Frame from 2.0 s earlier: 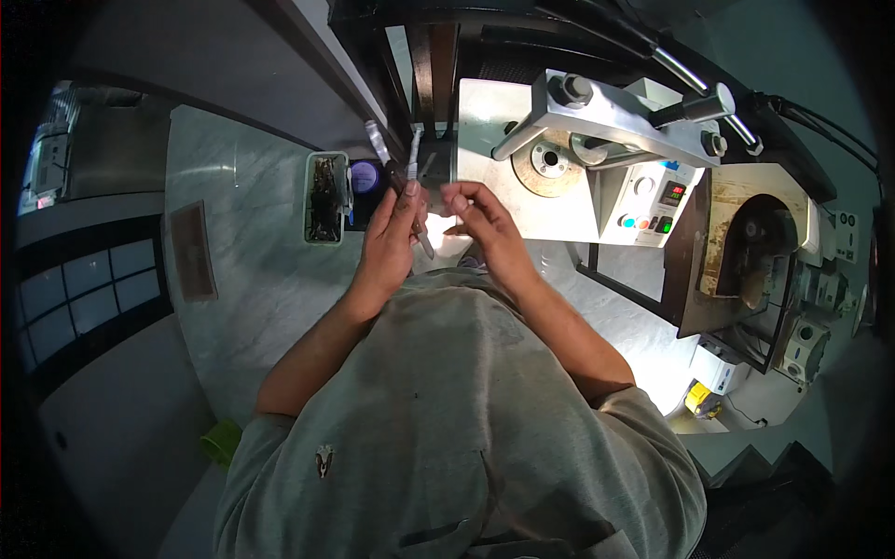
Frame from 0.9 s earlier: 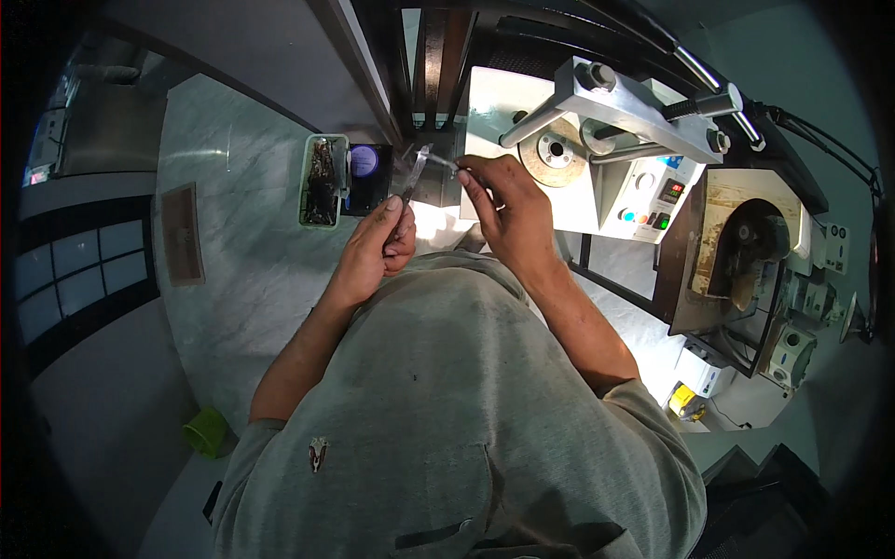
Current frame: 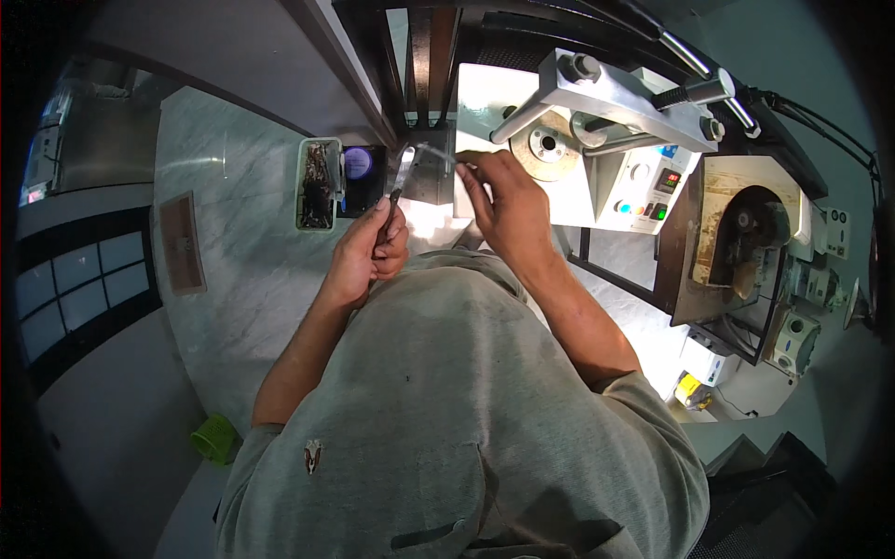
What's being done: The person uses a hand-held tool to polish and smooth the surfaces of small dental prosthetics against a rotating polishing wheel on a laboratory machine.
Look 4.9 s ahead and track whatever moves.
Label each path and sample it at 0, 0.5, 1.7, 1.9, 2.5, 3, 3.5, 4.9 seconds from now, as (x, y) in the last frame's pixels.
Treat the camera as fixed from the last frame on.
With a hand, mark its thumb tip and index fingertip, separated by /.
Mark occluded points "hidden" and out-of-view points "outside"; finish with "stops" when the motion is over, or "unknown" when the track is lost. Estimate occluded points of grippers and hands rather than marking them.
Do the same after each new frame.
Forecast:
left hand: (379, 196)/(390, 232) (397, 201)/(400, 209) (393, 194)/(396, 204) (390, 193)/(397, 206) (390, 194)/(399, 219) (391, 196)/(401, 221) (398, 205)/(393, 202) (394, 199)/(395, 200)
right hand: (462, 175)/(463, 163) (468, 169)/(470, 156) (465, 168)/(471, 159) (459, 172)/(463, 165) (461, 174)/(465, 168) (466, 175)/(470, 168) (477, 175)/(482, 167) (477, 168)/(483, 165)

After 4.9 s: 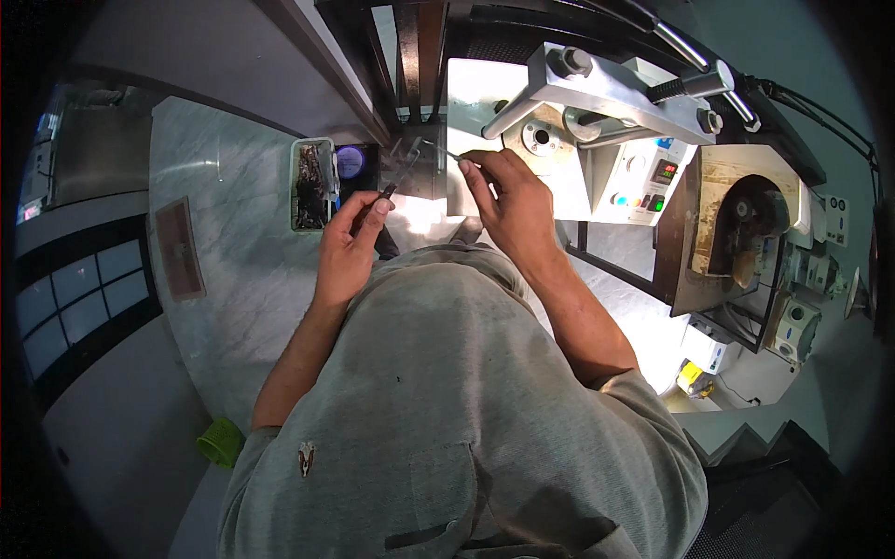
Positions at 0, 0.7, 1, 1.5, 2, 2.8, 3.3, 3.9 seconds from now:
brown-handled flat-blade knife: (382, 197) (386, 202) (384, 205) (378, 198) (376, 202) (384, 202) (381, 199) (360, 199)
thin silver scalpel: (456, 157) (442, 178) (443, 177) (453, 167) (447, 177) (441, 182) (465, 155) (467, 175)
left hand: (384, 200)/(386, 201) (393, 205)/(392, 208) (394, 210)/(388, 208) (384, 202)/(384, 193) (386, 203)/(385, 194) (380, 199)/(398, 206) (373, 199)/(393, 216) (387, 195)/(365, 160)
right hand: (467, 165)/(473, 161) (450, 187)/(456, 181) (452, 184)/(459, 176) (462, 178)/(467, 172) (460, 182)/(463, 177) (456, 186)/(457, 182) (473, 167)/(473, 159) (472, 183)/(471, 163)

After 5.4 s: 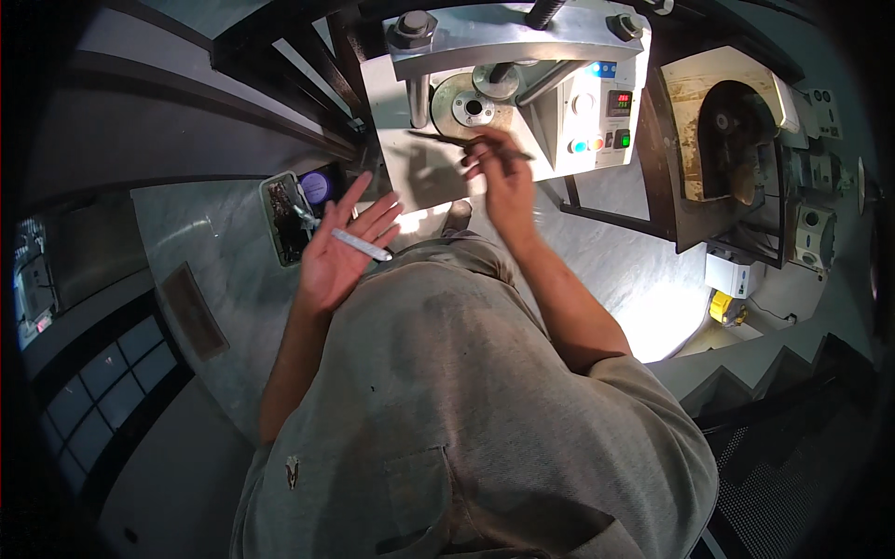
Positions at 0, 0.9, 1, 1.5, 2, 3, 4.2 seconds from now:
brown-handled flat-blade knife: (468, 144) (488, 101) (488, 107) hidden hidden hidden (489, 114)
thin silver scalpel: (355, 243) (312, 293) (309, 296) (299, 308) stops
left hand: (329, 199)/(372, 178) (310, 321)/(319, 326) (314, 325)/(325, 330) (310, 295)/(317, 301) stops
right hand: (476, 144)/(471, 130) (491, 90)/(497, 80) (488, 95)/(493, 89) (480, 102)/(481, 90) (474, 103)/(479, 95) (500, 98)/(498, 99) (494, 101)/(488, 100)

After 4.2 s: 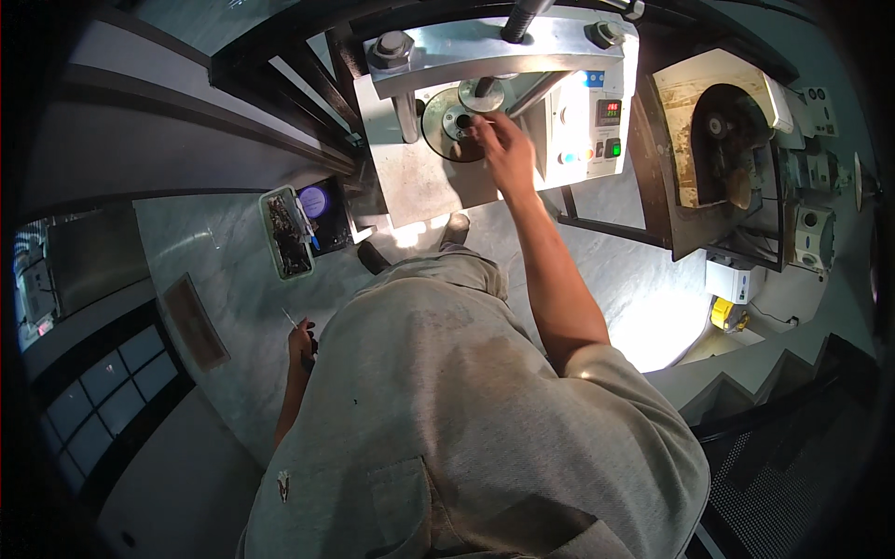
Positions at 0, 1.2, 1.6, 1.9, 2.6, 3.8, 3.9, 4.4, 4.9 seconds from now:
brown-handled flat-blade knife: (478, 127) (470, 128) (489, 137) (504, 145) (489, 136) hidden hidden (555, 177) (634, 21)
thin silver scalpel: (294, 323) (288, 332) (295, 331) (298, 338) (287, 326) (255, 286) (248, 281) (277, 295) (326, 316)
left hand: (306, 313)/(312, 318) (301, 325)/(309, 331) (308, 323)/(316, 329) (308, 324)/(316, 331) (300, 321)/(309, 328) (266, 280)/(271, 287) (257, 275)/(264, 283) (287, 283)/(293, 292) (336, 306)/(345, 310)
right hand: (482, 114)/(477, 114) (460, 128)/(470, 109) (474, 118)/(477, 120) (513, 139)/(498, 137) (481, 132)/(484, 127) (462, 129)/(465, 123) (481, 143)/(482, 131) (570, 180)/(561, 169) outside/(631, 1)

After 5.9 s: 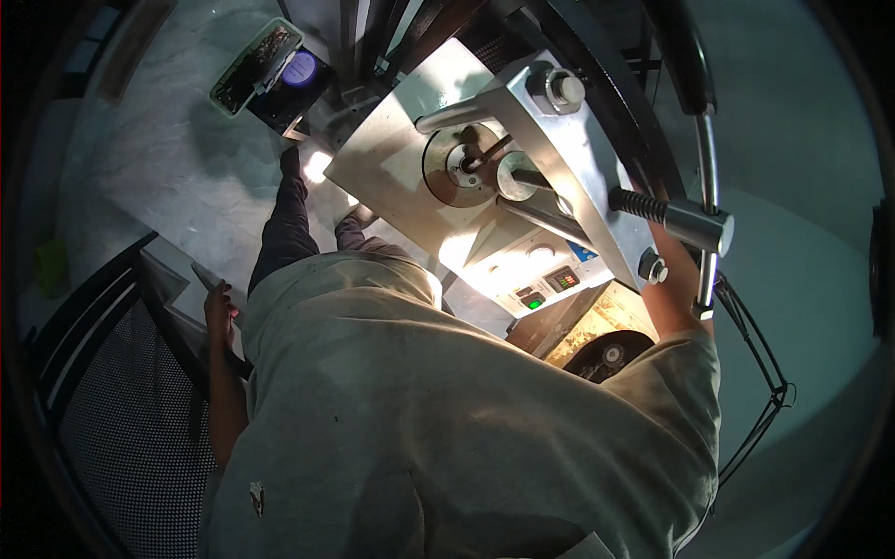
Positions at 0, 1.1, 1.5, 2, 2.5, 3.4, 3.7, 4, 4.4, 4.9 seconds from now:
brown-handled flat-blade knife: hidden (498, 144) (486, 159) (482, 159) (485, 152) (540, 259) (554, 290) (564, 315) (498, 210) (479, 205)
thin silver scalpel: (206, 281) (210, 289) (210, 281) (207, 285) (207, 289) (202, 286) (201, 249) (195, 193) (180, 120) (192, 53)
left hand: (220, 281)/(228, 286) (225, 287)/(233, 293) (225, 282)/(233, 289) (221, 283)/(227, 291) (220, 287)/(226, 294) (215, 286)/(221, 292) (216, 249)/(222, 257) (210, 194)/(212, 206) (193, 131)/(191, 138) (198, 65)/(191, 77)

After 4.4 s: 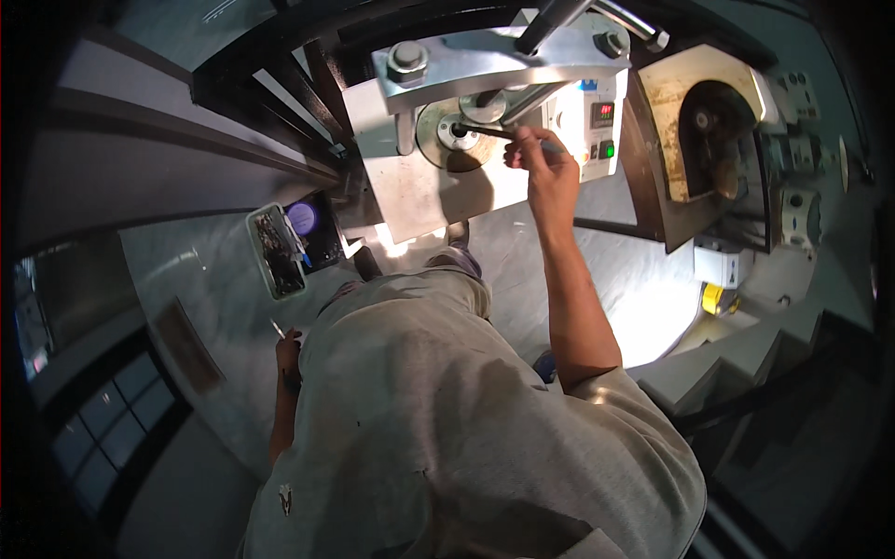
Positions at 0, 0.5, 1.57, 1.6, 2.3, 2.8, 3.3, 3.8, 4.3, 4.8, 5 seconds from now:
brown-handled flat-blade knife: (506, 136) (495, 146) hidden hidden (517, 179) (522, 165) (526, 151) (530, 137) hidden hidden hidden
thin silver scalpel: (280, 331) (233, 298) (227, 289) (227, 289) (232, 290) (233, 301) (266, 323) (295, 342) (301, 341) (299, 347) (293, 343)
left hand: (295, 326)/(300, 330) (247, 297)/(253, 307) (240, 289)/(245, 297) (239, 289)/(245, 297) (246, 289)/(251, 299) (248, 298)/(254, 306) (279, 321)/(286, 330) (306, 332)/(315, 338) (316, 331)/(323, 338) (312, 339)/(317, 345) (307, 336)/(312, 343)
right hand: (523, 129)/(516, 130) (528, 166)/(508, 141) (466, 135)/(475, 132) (467, 137)/(476, 134) (521, 158)/(512, 148) (468, 117)/(473, 114) (471, 135)/(469, 128) (576, 127)/(553, 131) (472, 132)/(470, 120) (463, 134)/(452, 122) (474, 130)/(472, 127)

